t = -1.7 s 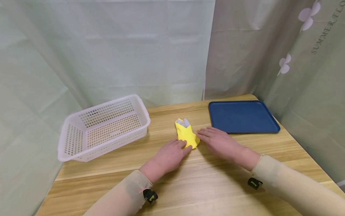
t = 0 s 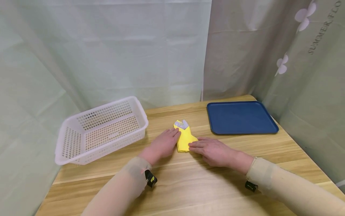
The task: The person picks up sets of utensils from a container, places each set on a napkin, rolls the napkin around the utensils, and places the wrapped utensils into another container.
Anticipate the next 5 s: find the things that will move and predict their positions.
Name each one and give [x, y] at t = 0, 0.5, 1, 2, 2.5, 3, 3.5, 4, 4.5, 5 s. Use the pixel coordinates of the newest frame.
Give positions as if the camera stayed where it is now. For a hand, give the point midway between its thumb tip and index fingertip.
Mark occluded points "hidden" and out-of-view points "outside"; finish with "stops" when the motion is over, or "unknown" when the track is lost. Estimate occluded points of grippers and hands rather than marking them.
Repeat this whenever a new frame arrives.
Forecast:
left hand: [172, 138] [172, 143] [173, 149] [170, 143] [172, 145] [174, 144] [174, 143] [174, 142] stops

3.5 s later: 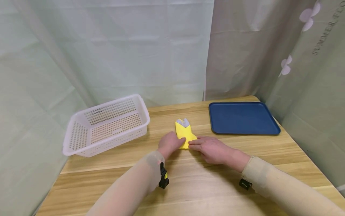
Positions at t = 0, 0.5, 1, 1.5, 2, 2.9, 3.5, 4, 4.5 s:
utensils wrapped in yellow napkin: [184, 134] [184, 134] [185, 134] [185, 133] [185, 132] [184, 131] [183, 126] [180, 126] [180, 125]
left hand: [175, 141] [175, 140] [175, 140] [175, 138] [176, 136] [177, 137] [177, 134] stops

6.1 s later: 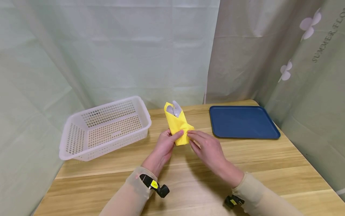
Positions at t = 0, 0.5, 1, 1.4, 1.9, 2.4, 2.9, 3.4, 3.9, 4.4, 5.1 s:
utensils wrapped in yellow napkin: [178, 124] [177, 123] [178, 123] [178, 123] [178, 123] [179, 123] [178, 123] [178, 123] [176, 121] [170, 117] [155, 110]
left hand: [178, 129] [177, 129] [178, 130] [178, 130] [178, 130] [178, 129] [178, 130] [178, 129] [175, 127] [168, 124] [154, 117]
right hand: [182, 139] [182, 135] [184, 134] [183, 135] [184, 135] [184, 135] [183, 135] [183, 135] [183, 135] [179, 133] [167, 130]

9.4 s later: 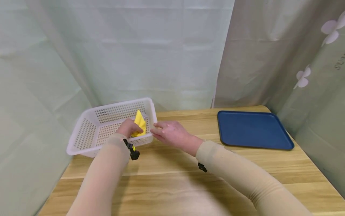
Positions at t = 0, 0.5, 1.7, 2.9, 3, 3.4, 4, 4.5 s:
left hand: [134, 130] [135, 130] [134, 131] [133, 130] [132, 131] [130, 130] [126, 128] [129, 123]

